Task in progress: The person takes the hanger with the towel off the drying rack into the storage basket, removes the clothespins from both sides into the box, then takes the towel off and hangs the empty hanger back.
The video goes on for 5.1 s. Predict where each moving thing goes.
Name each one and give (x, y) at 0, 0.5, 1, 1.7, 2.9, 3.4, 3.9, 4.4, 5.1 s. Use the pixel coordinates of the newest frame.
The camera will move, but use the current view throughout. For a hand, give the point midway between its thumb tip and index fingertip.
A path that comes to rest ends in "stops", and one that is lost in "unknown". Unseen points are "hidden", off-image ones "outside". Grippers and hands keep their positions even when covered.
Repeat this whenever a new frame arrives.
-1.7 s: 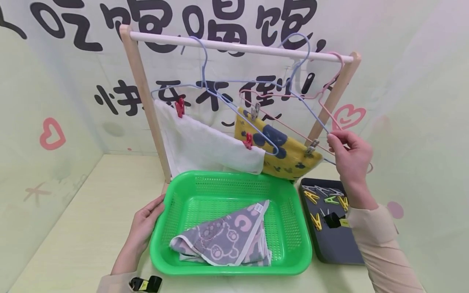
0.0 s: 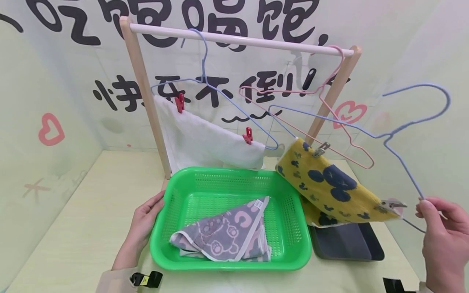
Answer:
blue wire hanger: (383, 137) (405, 138) (350, 114) (280, 118) (238, 167) (234, 170) (234, 177) (232, 185) (230, 181)
yellow patterned towel: (333, 189) (338, 199) (301, 185) (244, 203) (235, 228) (235, 235) stops
gray clothespin: (391, 206) (406, 209) (362, 184) (310, 183) (282, 206) (279, 212) (283, 217) (282, 222) (280, 218)
gray clothespin: (321, 150) (324, 157) (277, 143) (224, 160) (211, 193) (209, 205) (211, 219) stops
left hand: (159, 194) (159, 194) (159, 194) (159, 194) (144, 184) (147, 192) (152, 211) stops
right hand: (414, 197) (430, 196) (386, 167) (321, 161) (285, 190) (280, 194) (278, 198) (276, 200) (272, 207)

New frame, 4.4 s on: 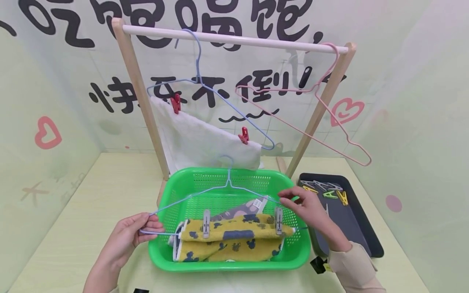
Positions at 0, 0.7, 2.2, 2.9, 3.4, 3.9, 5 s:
gray clothespin: (279, 221) (277, 218) (323, 194) (336, 210) (337, 215) stops
right hand: (273, 199) (269, 206) (318, 188) (331, 206) (331, 206) (330, 207) (283, 195)

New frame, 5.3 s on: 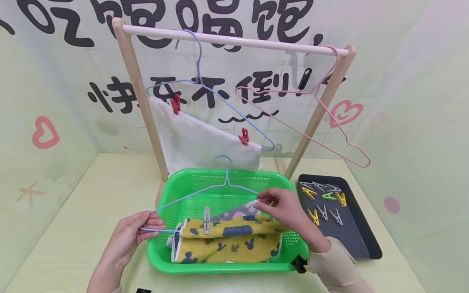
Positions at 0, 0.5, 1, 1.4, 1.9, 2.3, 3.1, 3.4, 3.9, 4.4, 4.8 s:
gray clothespin: (207, 221) (207, 219) (206, 221) (207, 222) (208, 219) (224, 205) (303, 195) (320, 210) (323, 230) (322, 238) (320, 238)
right hand: (249, 203) (213, 212) (200, 216) (200, 215) (202, 211) (219, 204) (301, 193) (314, 207) (317, 226) (314, 235) (312, 237)

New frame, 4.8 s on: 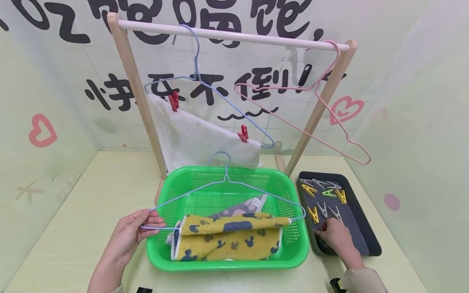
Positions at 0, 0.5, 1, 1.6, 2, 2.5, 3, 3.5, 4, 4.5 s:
blue wire hanger: (225, 178) (224, 176) (221, 169) (213, 162) (204, 161) (207, 160) (216, 164) (205, 157) stops
yellow patterned towel: (230, 236) (230, 236) (230, 232) (226, 227) (225, 221) (226, 224) (227, 228) (230, 218) (233, 220) (232, 216)
right hand: (312, 234) (308, 211) (275, 209) (269, 215) (267, 236) (266, 217) (273, 198) (273, 221) (274, 210) (271, 212)

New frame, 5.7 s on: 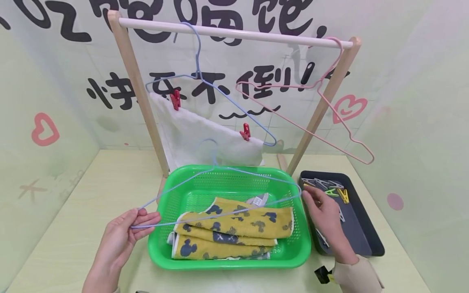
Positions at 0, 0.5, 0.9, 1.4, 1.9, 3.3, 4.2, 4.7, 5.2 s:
blue wire hanger: (215, 167) (236, 182) (249, 188) (285, 191) (331, 173) (302, 88) (297, 86) stops
blue wire hanger: (199, 77) (199, 77) (199, 77) (199, 77) (199, 77) (199, 77) (199, 77) (201, 77) (213, 60)
white towel: (202, 141) (202, 141) (202, 141) (202, 141) (202, 141) (202, 141) (202, 141) (204, 142) (210, 134)
red clothespin: (176, 100) (176, 100) (176, 100) (176, 100) (176, 100) (176, 100) (176, 100) (176, 102) (182, 89)
red clothespin: (245, 133) (245, 133) (245, 133) (245, 133) (245, 133) (245, 133) (245, 133) (250, 130) (265, 119)
left hand: (137, 211) (151, 213) (163, 214) (150, 199) (153, 189) (160, 188) stops
right hand: (295, 191) (287, 208) (299, 220) (341, 231) (397, 229) (340, 140) (261, 125) (251, 121) (270, 108)

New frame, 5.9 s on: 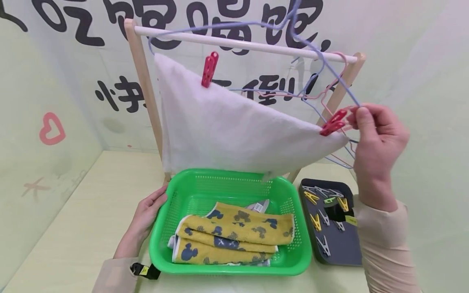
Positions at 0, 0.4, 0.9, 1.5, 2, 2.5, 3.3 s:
blue wire hanger: (287, 28) (314, 30) (265, 114) (245, 160) (235, 175) (230, 183) (227, 186)
white towel: (234, 130) (246, 150) (232, 186) (228, 212) (225, 217) stops
red clothespin: (210, 70) (217, 72) (206, 142) (195, 193) (189, 209) (187, 219) (184, 223)
red clothespin: (333, 123) (353, 132) (314, 173) (291, 210) (281, 219) (279, 222) (279, 226)
left hand: (163, 189) (161, 190) (161, 189) (159, 196) (142, 192) (142, 210) (141, 215)
right hand: (349, 107) (368, 115) (322, 159) (290, 198) (278, 207) (275, 210) (275, 213)

